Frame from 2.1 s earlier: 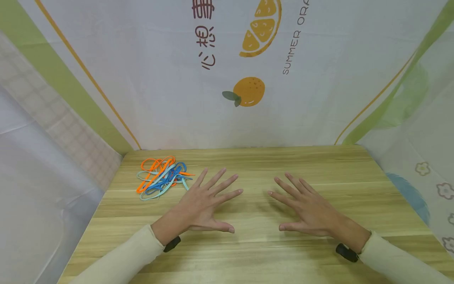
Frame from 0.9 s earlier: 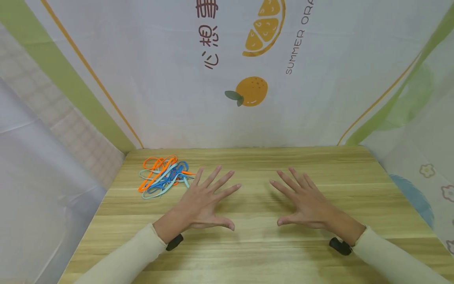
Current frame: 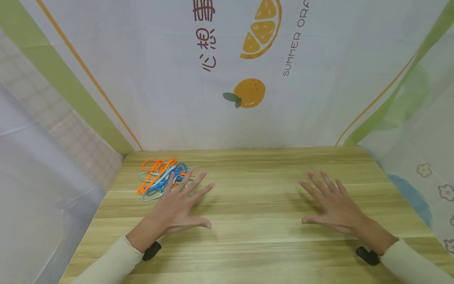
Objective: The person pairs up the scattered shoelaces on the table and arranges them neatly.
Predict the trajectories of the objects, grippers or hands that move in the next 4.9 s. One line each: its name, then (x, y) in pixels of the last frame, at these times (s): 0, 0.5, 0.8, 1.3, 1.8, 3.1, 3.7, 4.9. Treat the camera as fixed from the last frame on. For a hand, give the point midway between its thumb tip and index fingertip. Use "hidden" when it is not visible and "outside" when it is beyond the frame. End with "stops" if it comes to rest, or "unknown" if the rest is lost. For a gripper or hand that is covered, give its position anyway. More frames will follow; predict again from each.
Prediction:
tangled bunch of colorful shoelaces: (162, 177) (162, 177) (162, 177) (169, 176) (170, 176) (220, 200) (247, 210) (256, 234)
left hand: (209, 204) (194, 201) (182, 184) (161, 170) (162, 169) (214, 205) (243, 216) (242, 225)
right hand: (297, 200) (306, 197) (295, 187) (249, 182) (222, 182) (228, 198) (252, 207) (270, 220)

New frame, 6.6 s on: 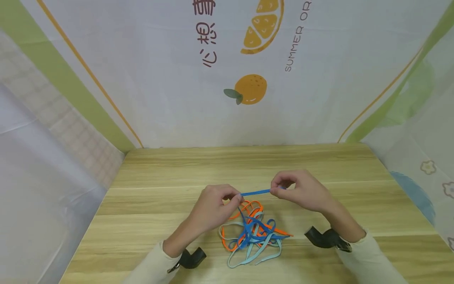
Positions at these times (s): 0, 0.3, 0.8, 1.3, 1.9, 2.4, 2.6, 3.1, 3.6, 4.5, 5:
blue shoelace: (248, 194) (251, 186) (250, 180) (253, 177) (255, 176) (258, 174) (259, 174) (259, 174) (259, 172) (257, 166) (257, 161)
left hand: (239, 200) (235, 195) (220, 190) (210, 189) (194, 186) (183, 183) (178, 182) (167, 179) (160, 175) (157, 170) (162, 165)
right hand: (269, 193) (281, 182) (304, 171) (317, 168) (328, 169) (339, 171) (347, 172) (350, 174) (353, 172) (355, 164) unknown

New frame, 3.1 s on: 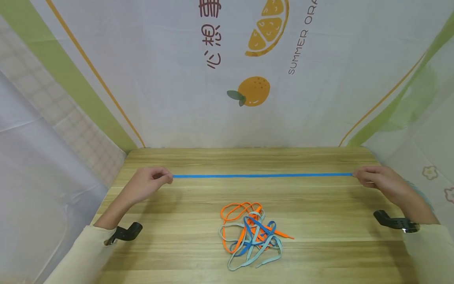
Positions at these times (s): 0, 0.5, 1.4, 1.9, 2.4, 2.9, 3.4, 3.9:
blue shoelace: (261, 176) (260, 174) (259, 167) (259, 163) (259, 160) (257, 160) stops
left hand: (169, 179) (162, 175) (159, 170) (164, 165) (168, 162) (169, 162) (173, 163) (174, 163)
right hand: (352, 177) (354, 175) (356, 167) unknown

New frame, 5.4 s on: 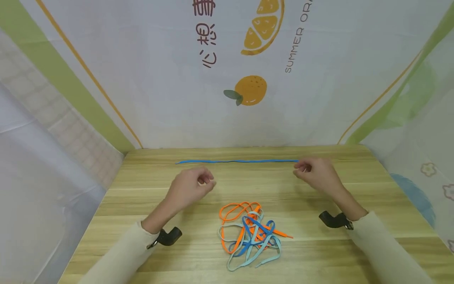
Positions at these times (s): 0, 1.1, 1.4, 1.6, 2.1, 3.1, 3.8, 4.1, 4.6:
blue shoelace: (257, 230) (257, 230) (257, 229) (255, 229) (250, 226) (247, 200) (248, 185) (249, 180) (252, 175)
left hand: (210, 183) (237, 223) (239, 227) (239, 226) (238, 224) (230, 204) (214, 191) (207, 187) (203, 184)
right hand: (292, 171) (251, 215) (249, 220) (249, 221) (246, 220) (257, 205) (280, 188) (288, 183) (301, 173)

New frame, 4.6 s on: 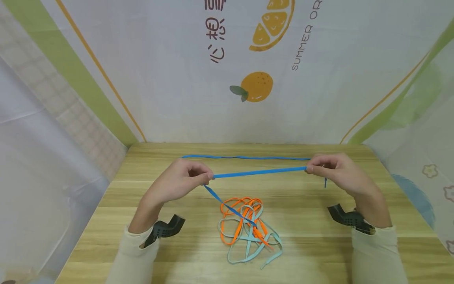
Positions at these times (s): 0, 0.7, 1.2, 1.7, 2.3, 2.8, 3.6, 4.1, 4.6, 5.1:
blue shoelace: (255, 172) (259, 169) (258, 164) (257, 163) (257, 160) (258, 158) (261, 162) (260, 165) (258, 164) (257, 161)
left hand: (208, 179) (200, 179) (185, 168) (175, 163) (169, 161) (166, 159) (167, 163) (168, 165) (175, 163) (179, 162)
right hand: (305, 170) (323, 163) (333, 162) (334, 163) (337, 163) (341, 163) (348, 164) (345, 166) (337, 163) (329, 161)

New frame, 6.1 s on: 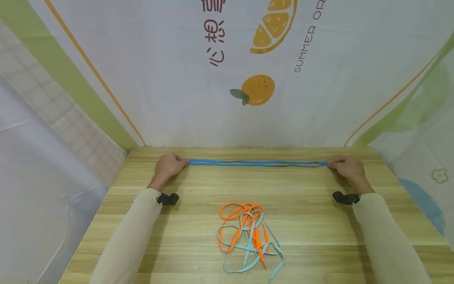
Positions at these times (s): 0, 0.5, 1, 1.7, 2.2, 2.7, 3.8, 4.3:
pale mint shoelace: hidden hidden hidden hidden hidden (250, 217) (252, 212) (257, 204)
left hand: (182, 164) (178, 162) (175, 161) (208, 172) (236, 199) (242, 215) (241, 218) (240, 213)
right hand: (329, 164) (334, 165) (334, 164) (294, 174) (267, 195) (254, 213) (254, 214) (265, 203)

